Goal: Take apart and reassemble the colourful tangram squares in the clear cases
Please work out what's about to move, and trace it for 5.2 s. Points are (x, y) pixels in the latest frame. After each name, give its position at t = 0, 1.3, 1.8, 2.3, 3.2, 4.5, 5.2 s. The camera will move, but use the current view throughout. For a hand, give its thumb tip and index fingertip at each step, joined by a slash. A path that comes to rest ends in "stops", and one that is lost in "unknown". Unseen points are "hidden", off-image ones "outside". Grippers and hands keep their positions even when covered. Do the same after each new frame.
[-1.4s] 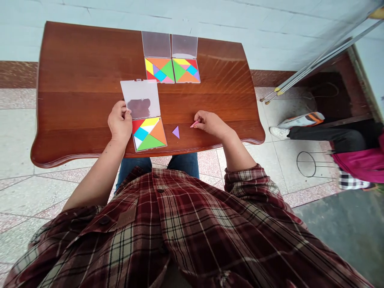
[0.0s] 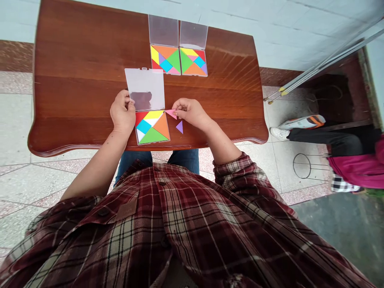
small pink triangle piece: (172, 113) (152, 123) stops
right hand: (175, 115)/(173, 113) (156, 122)/(154, 125) (158, 122)/(155, 124) (159, 119)/(158, 122) (167, 114)/(163, 118) (166, 117)/(166, 113) (182, 128)/(181, 121)

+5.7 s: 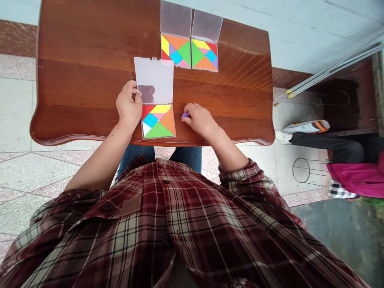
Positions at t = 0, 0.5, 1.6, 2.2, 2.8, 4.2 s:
small purple triangle piece: (185, 115) (186, 115) (147, 131) (146, 131) (146, 125) (146, 125)
left hand: (142, 94)/(140, 88) (142, 94)/(140, 88) (141, 95)/(142, 88) (142, 95)/(141, 88) (141, 94)/(140, 88) (151, 125)/(150, 116)
right hand: (184, 120)/(184, 114) (187, 115)/(184, 112) (146, 127)/(148, 127) (147, 124)/(148, 127) (157, 122)/(155, 125) (195, 123)/(189, 124)

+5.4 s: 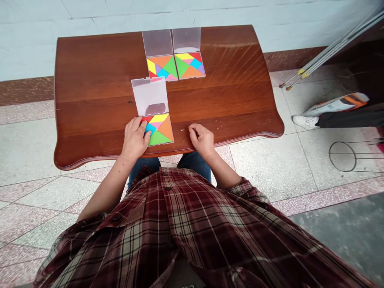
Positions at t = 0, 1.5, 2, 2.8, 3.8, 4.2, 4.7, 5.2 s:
left hand: (152, 132)/(148, 122) (139, 101)/(131, 88) (139, 101)/(131, 89) (138, 101)/(134, 90) (137, 101)/(133, 95) (137, 104)/(133, 97) (138, 106)/(135, 99) (139, 106)/(136, 100)

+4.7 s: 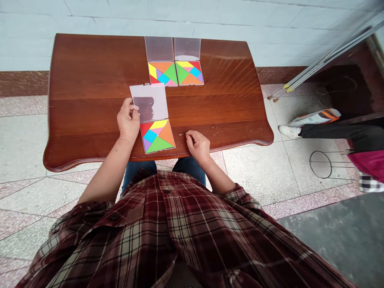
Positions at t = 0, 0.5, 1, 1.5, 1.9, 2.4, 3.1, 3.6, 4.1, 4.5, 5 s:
clear hinged tangram case: (154, 122) (154, 122) (154, 121) (154, 121) (154, 121) (154, 118) (155, 121) (159, 115) stops
left hand: (137, 108)/(135, 101) (138, 108)/(136, 103) (139, 107)/(136, 103) (139, 107)/(137, 102) (139, 106)/(136, 102) (132, 105)/(130, 100) (157, 151)/(142, 131) (158, 146)/(146, 127) stops
right hand: (189, 135)/(185, 136) (188, 135)/(185, 136) (189, 134)/(185, 136) (188, 135)/(185, 136) (188, 135)/(185, 136) (187, 133)/(184, 134) (171, 136)/(172, 132) (175, 132)/(173, 131) (177, 132)/(172, 133) (172, 122)/(167, 118) (166, 120)/(163, 116)

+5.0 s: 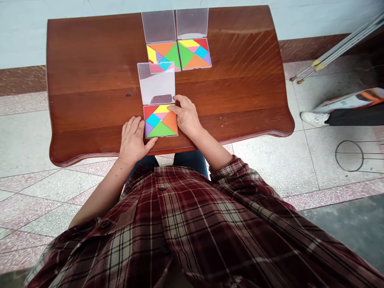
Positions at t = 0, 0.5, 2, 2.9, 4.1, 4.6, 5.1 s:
clear hinged tangram case: (159, 106) (159, 106) (159, 106) (154, 113) (154, 112) (154, 112) (144, 105)
left hand: (157, 139)/(147, 121) (158, 138)/(147, 121) (154, 138)/(143, 122) (155, 149)/(146, 134) (153, 146)/(146, 133) (152, 145)/(145, 134) (144, 138)/(138, 129)
right hand: (168, 111)/(165, 107) (157, 114)/(156, 111) (179, 124)/(174, 125) (177, 132)/(173, 126) (180, 129)/(175, 125) (180, 129)/(174, 126) (163, 129)/(161, 118)

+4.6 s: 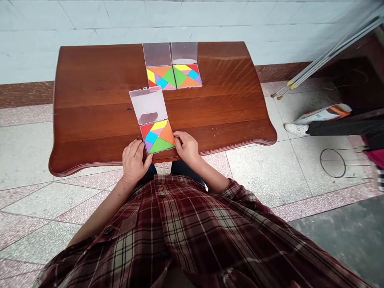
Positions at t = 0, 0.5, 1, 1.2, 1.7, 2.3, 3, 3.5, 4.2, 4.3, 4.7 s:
clear hinged tangram case: (154, 123) (145, 118) (128, 97) (127, 91) (129, 74) (129, 71) stops
clear hinged tangram case: (159, 67) (159, 67) (159, 67) (159, 67) (159, 67) (159, 65) (160, 73) (165, 114) (164, 118) stops
left hand: (151, 154)/(145, 143) (144, 148)/(138, 139) (136, 123)/(126, 119) (135, 116)/(126, 113) (128, 99)/(123, 98) (151, 91)/(153, 92) (153, 102)/(155, 104) (158, 142)/(159, 146) (165, 147)/(159, 137) (165, 147)/(158, 136) (165, 147)/(158, 134)
right hand: (177, 139)/(171, 136) (162, 138)/(160, 129) (148, 115)/(145, 107) (151, 109)/(148, 103) (160, 114)/(156, 111) (158, 114)/(153, 113) (167, 104)/(164, 103) (180, 124)/(177, 123) (173, 137)/(164, 133) (171, 140)/(164, 133) (171, 144)/(168, 137)

